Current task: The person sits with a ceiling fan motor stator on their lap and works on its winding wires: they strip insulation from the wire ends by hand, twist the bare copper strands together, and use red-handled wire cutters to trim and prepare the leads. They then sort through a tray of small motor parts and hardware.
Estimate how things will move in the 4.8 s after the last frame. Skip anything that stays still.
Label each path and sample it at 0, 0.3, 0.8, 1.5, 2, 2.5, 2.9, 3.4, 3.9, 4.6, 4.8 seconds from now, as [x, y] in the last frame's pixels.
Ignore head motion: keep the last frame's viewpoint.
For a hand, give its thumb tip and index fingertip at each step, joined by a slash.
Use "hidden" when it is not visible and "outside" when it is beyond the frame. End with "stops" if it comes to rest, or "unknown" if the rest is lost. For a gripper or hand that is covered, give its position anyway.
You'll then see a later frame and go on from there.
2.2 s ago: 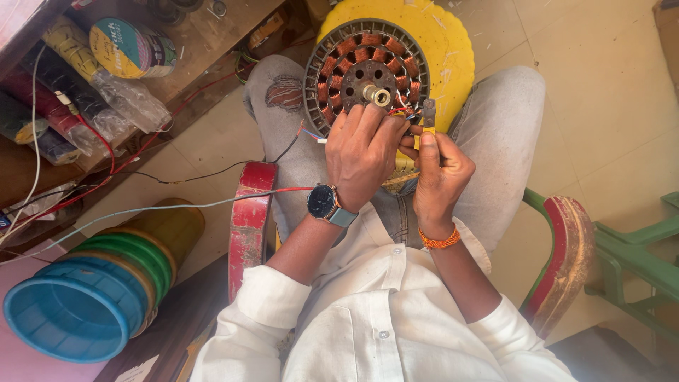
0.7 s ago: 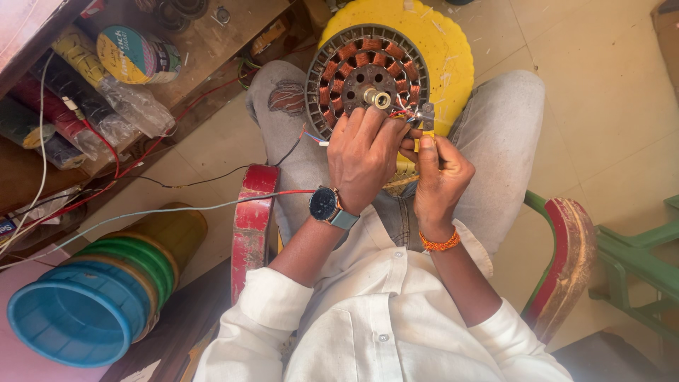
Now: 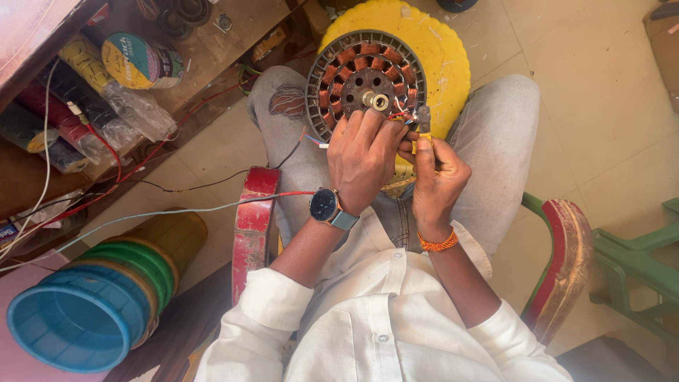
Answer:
yellow-taped carbon electrode tool: [423, 135] [426, 132] [434, 154] [110, 47] hidden hidden hidden hidden hidden hidden hidden
red, yellow and blue lead wires: [395, 118] [397, 114] [371, 124] [371, 124] [371, 124] [371, 124] [371, 124] [376, 127] [386, 119] [380, 129] [379, 129]
left hand: [400, 136]/[400, 127] [400, 133]/[400, 125] [401, 204]/[395, 169] [133, 76]/[122, 65] [209, 134]/[213, 127] [387, 204]/[391, 191] [424, 219]/[426, 209] [427, 213]/[422, 208] [429, 210]/[423, 204] [422, 204]/[418, 199] [418, 207]/[417, 200]
right hand: [422, 140]/[409, 138] [425, 138]/[411, 136] [436, 155]/[417, 147] [499, 123]/[486, 122] [551, 163]/[541, 161] [452, 163]/[450, 154] [479, 142]/[486, 135] [422, 102]/[418, 92] [434, 82]/[447, 74] [446, 89]/[446, 75] [434, 99]/[440, 82]

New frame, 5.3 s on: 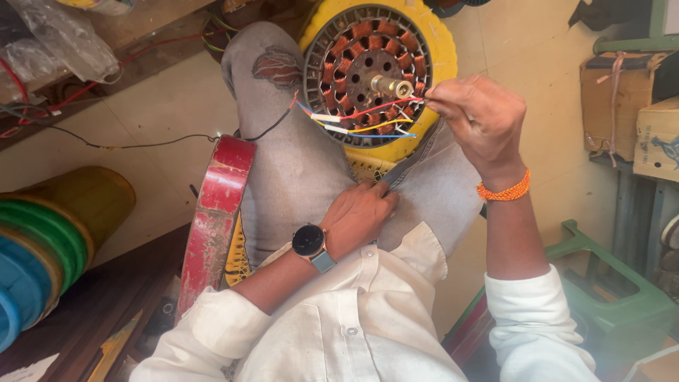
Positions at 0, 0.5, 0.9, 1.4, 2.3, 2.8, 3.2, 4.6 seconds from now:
right hand: [428, 100]/[437, 92] [425, 95]/[437, 89] [436, 87]/[444, 89] [443, 100]/[449, 92] [419, 125]/[431, 118] [424, 108]/[436, 106] [439, 101]/[429, 112] [421, 111]/[435, 110]

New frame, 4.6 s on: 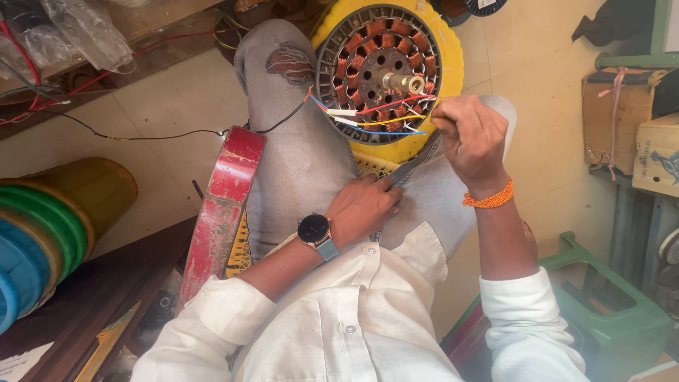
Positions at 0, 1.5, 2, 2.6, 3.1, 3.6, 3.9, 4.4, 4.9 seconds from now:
red, yellow and blue lead wires: [377, 121] [374, 118] [374, 123] [374, 123] [371, 122] [371, 122] [371, 122] [362, 119] [391, 107]
thin black wire: [159, 137] [159, 137] [159, 137] [159, 137] [159, 137] [159, 137] [159, 137] [150, 147] [149, 151]
left hand: [396, 212]/[391, 202] [409, 214]/[392, 203] [399, 212]/[390, 203] [404, 214]/[390, 203] [398, 210]/[391, 201] [387, 204]/[388, 193] [323, 148]/[318, 126] [309, 96]/[302, 85] [308, 93]/[310, 101]
right hand: [430, 112]/[443, 111] [440, 102]/[434, 123] [434, 115]/[444, 113] [426, 122]/[434, 121] [470, 117]/[451, 119] [428, 192]/[423, 194] [437, 196]/[422, 194] [444, 183]/[426, 184] [320, 113]/[324, 89]

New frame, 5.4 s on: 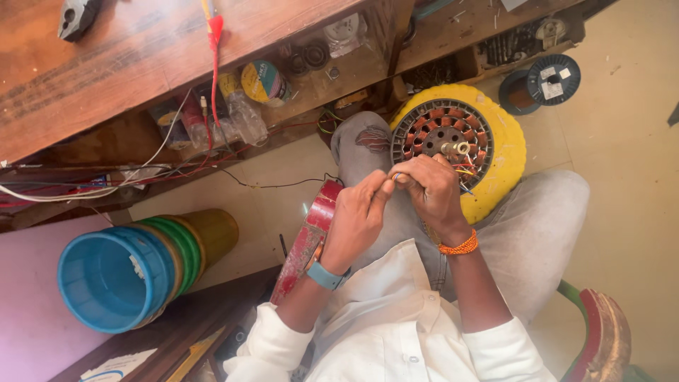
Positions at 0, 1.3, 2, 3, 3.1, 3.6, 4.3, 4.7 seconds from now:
red, yellow and blue lead wires: [463, 171] [425, 185] [439, 193] [453, 208] [458, 209] [468, 208] [429, 212] [442, 191]
thin black wire: [276, 186] [268, 202] stops
left hand: [391, 182]/[388, 186] [380, 172]/[367, 152] [434, 198]/[445, 182] [439, 211]/[447, 205] [439, 211]/[447, 205] [452, 216]/[452, 206] [384, 208]/[389, 206] [406, 205]/[410, 197]
right hand: [393, 174]/[395, 171] [499, 179]/[491, 161] [448, 200]/[454, 182] [478, 196]/[481, 185] [489, 200]/[493, 183] [485, 247]/[489, 231] [447, 236]/[446, 230] [417, 214]/[424, 200]

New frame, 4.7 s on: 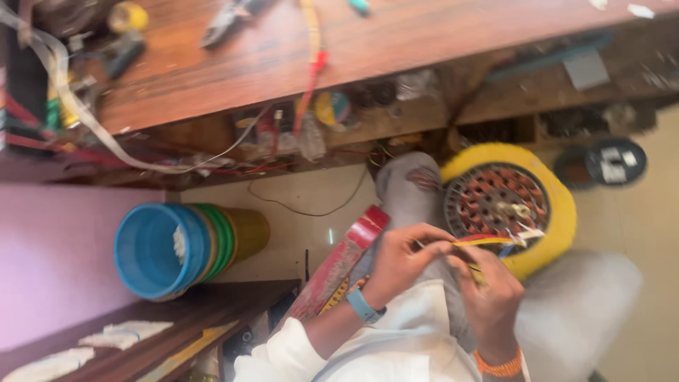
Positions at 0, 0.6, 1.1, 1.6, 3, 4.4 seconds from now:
red, yellow and blue lead wires: [483, 242] [478, 232] [465, 232] [472, 229] hidden [481, 261]
left hand: [445, 246]/[450, 239] [443, 247]/[446, 237] [430, 243]/[433, 237] [437, 240]/[438, 233] [455, 229]/[456, 219] [361, 92]/[353, 88]
right hand: [454, 256]/[464, 245] [454, 252]/[458, 238] [437, 254]/[442, 241] [442, 249]/[447, 238] unknown

